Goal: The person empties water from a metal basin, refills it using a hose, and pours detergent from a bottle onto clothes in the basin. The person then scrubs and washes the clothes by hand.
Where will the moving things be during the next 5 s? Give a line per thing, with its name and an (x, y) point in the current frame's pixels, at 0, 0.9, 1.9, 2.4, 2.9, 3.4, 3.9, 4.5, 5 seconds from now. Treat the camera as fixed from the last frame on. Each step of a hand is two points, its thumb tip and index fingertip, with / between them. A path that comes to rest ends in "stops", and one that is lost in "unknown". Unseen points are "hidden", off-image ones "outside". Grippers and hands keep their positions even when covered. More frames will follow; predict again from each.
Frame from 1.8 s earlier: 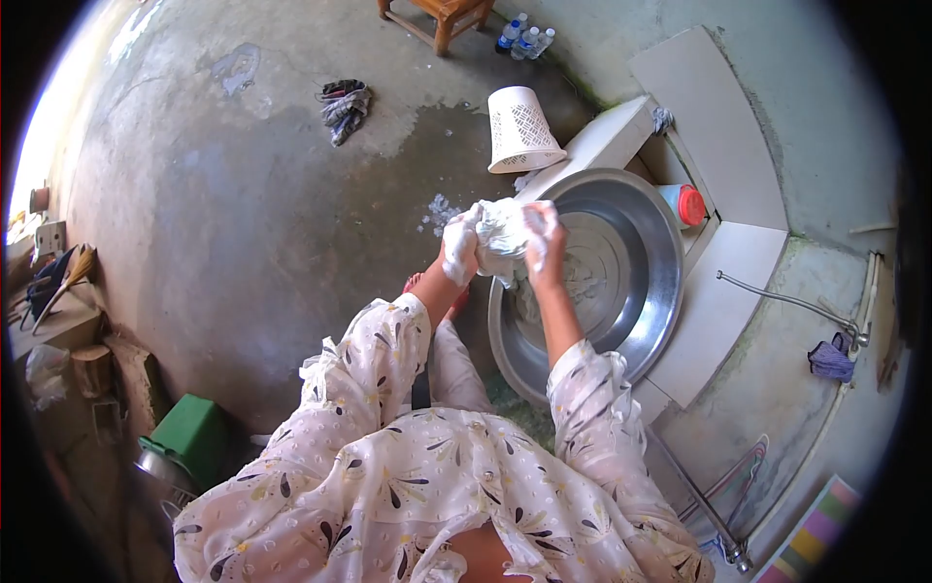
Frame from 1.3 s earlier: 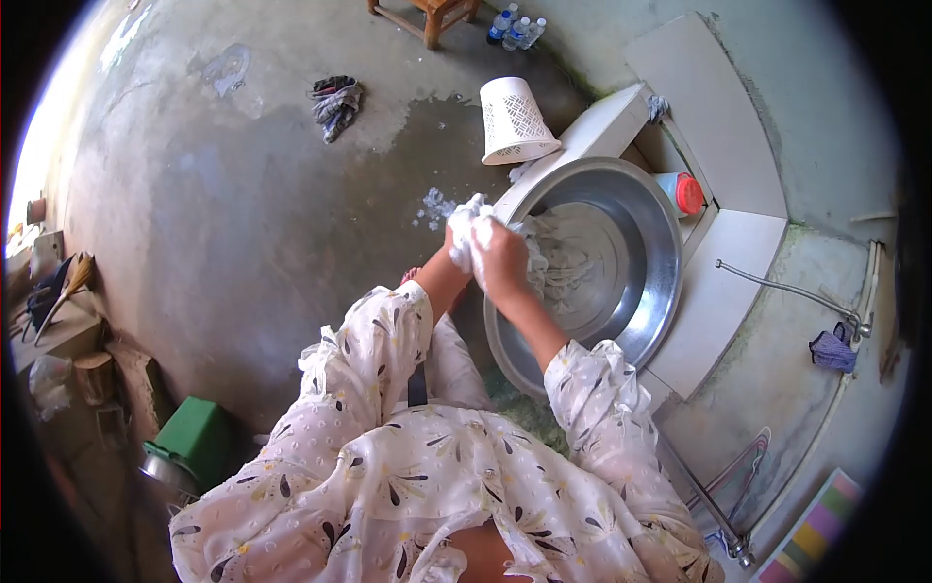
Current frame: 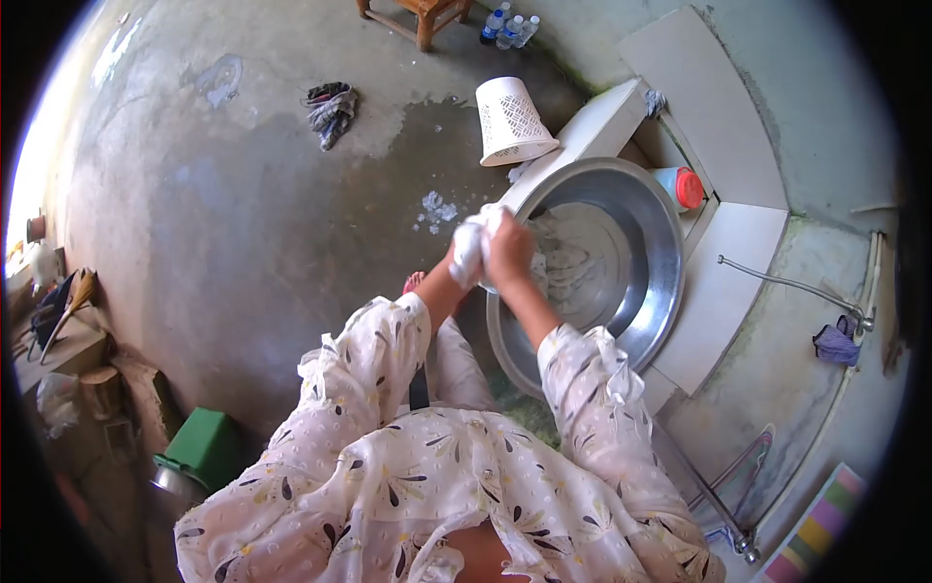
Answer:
wet pale blue-white garment: (481, 236) (483, 238) (482, 243) (488, 249) (506, 247) (480, 245) (476, 237) (504, 238) (530, 241)
left hand: (500, 225)/(508, 223) (489, 217)/(497, 213) (493, 222)/(503, 218) (500, 222)/(510, 222) (478, 195)/(501, 211) (491, 217)/(497, 217) (495, 217)/(503, 213) (462, 199)/(471, 194) (465, 208)/(466, 187)
right hand: (487, 221)/(494, 218) (494, 213)/(497, 206) (488, 213)/(487, 208) (499, 204)/(504, 200) (512, 202)/(516, 201) (486, 218)/(490, 217) (491, 203)/(495, 203) (578, 199)/(563, 195) (629, 253)/(622, 253)

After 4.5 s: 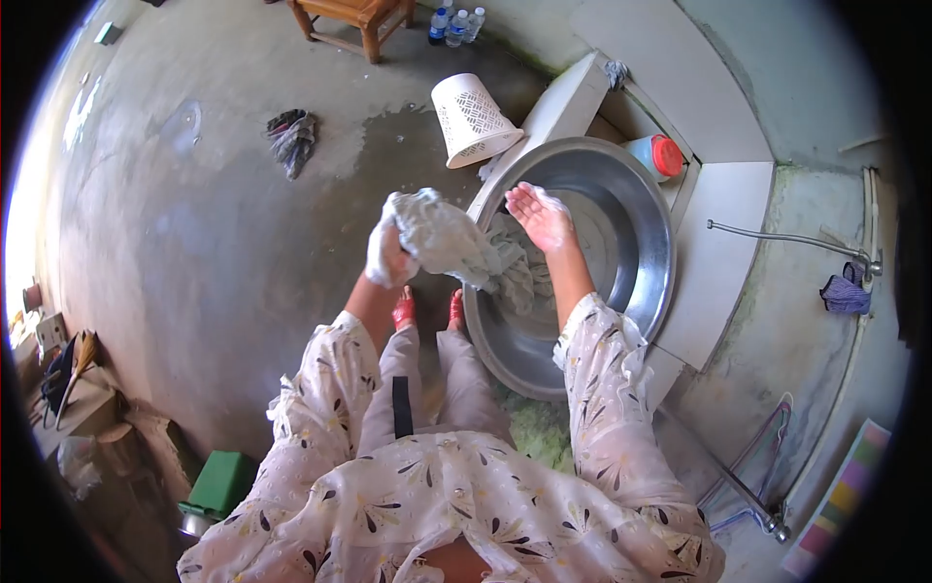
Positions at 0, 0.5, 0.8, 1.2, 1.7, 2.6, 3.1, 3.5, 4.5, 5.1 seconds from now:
wet pale blue-white garment: (460, 245) (493, 243) (485, 247) (515, 243) (449, 226) (463, 247) (454, 247) (458, 243) stops
left hand: (408, 212)/(418, 204) (414, 221)/(416, 198) (399, 202)/(412, 200) (406, 185)/(418, 184) (380, 204)/(390, 212) (383, 206)/(391, 204) (390, 193)/(403, 192) (385, 187)/(400, 187) (398, 177)/(410, 182) (403, 174)/(419, 180)
right hand: (540, 188)/(524, 187) (612, 233)/(605, 234) (580, 204)/(566, 202) (435, 163)/(434, 181) (389, 240)/(382, 236) (597, 226)/(597, 224) (472, 193)/(449, 196) (577, 216)/(575, 213) (576, 219)/(575, 217) (492, 191)/(480, 193)

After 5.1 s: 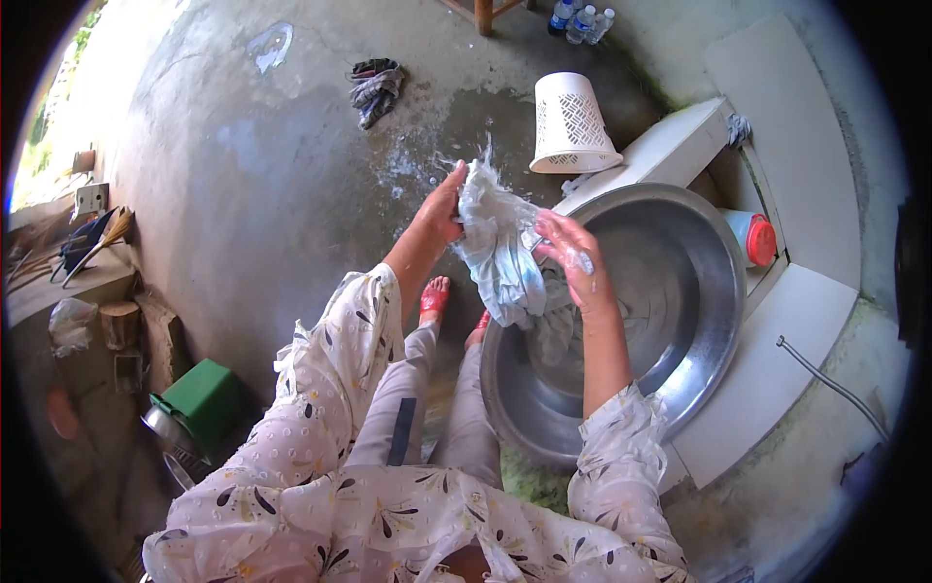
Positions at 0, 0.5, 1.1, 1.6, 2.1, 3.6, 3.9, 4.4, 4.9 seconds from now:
wet pale blue-white garment: (505, 264) (505, 264) (506, 262) (507, 258) (500, 235) (514, 286) (518, 277) (481, 247) (480, 274)
left hand: (466, 165)/(483, 178) (456, 171)/(485, 178) (463, 187)/(481, 182) (472, 199)/(488, 188) (449, 187)/(459, 183) (454, 181)/(467, 195) (451, 186)/(469, 198) (418, 166)/(442, 172) (462, 196)/(482, 200)
right hand: (563, 225)/(549, 220) (629, 255)/(618, 248) (648, 288)/(646, 290) (527, 214)/(533, 197) (524, 174)/(516, 173) (413, 210)/(429, 227) (423, 190)/(436, 199) (492, 168)/(493, 182) (465, 163)/(477, 187)

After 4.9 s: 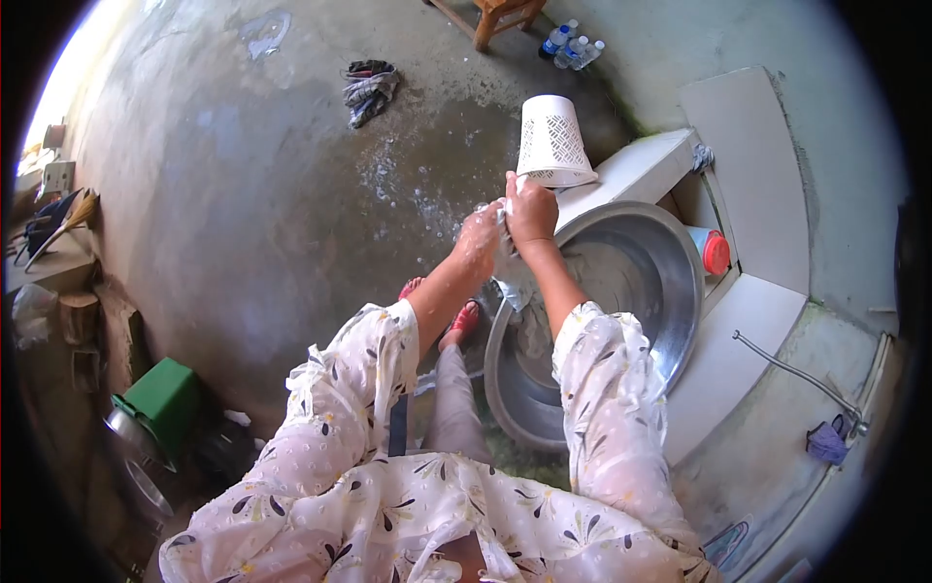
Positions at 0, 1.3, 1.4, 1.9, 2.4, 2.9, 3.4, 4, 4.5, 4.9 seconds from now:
wet pale blue-white garment: (510, 267) (535, 250) (537, 249) (533, 250) (529, 268) (531, 270) (530, 271) (524, 284) (531, 276) (521, 274)
left hand: (498, 199)/(513, 204) (514, 230)/(506, 232) (505, 226)/(499, 229) (510, 224)/(509, 229) (497, 220)/(499, 220) (507, 238)/(502, 238) (497, 239)/(495, 247) (485, 247)/(481, 248) (500, 267)/(498, 273) (480, 228)/(481, 234)
right hand: (508, 172)/(512, 193) (564, 182)/(554, 177) (580, 183)/(571, 176) (568, 201)/(557, 195) (546, 241)/(532, 237) (532, 255)/(521, 244) (545, 242)/(537, 243) (532, 266)/(521, 260) (554, 235)/(547, 232) (535, 253)/(520, 249)

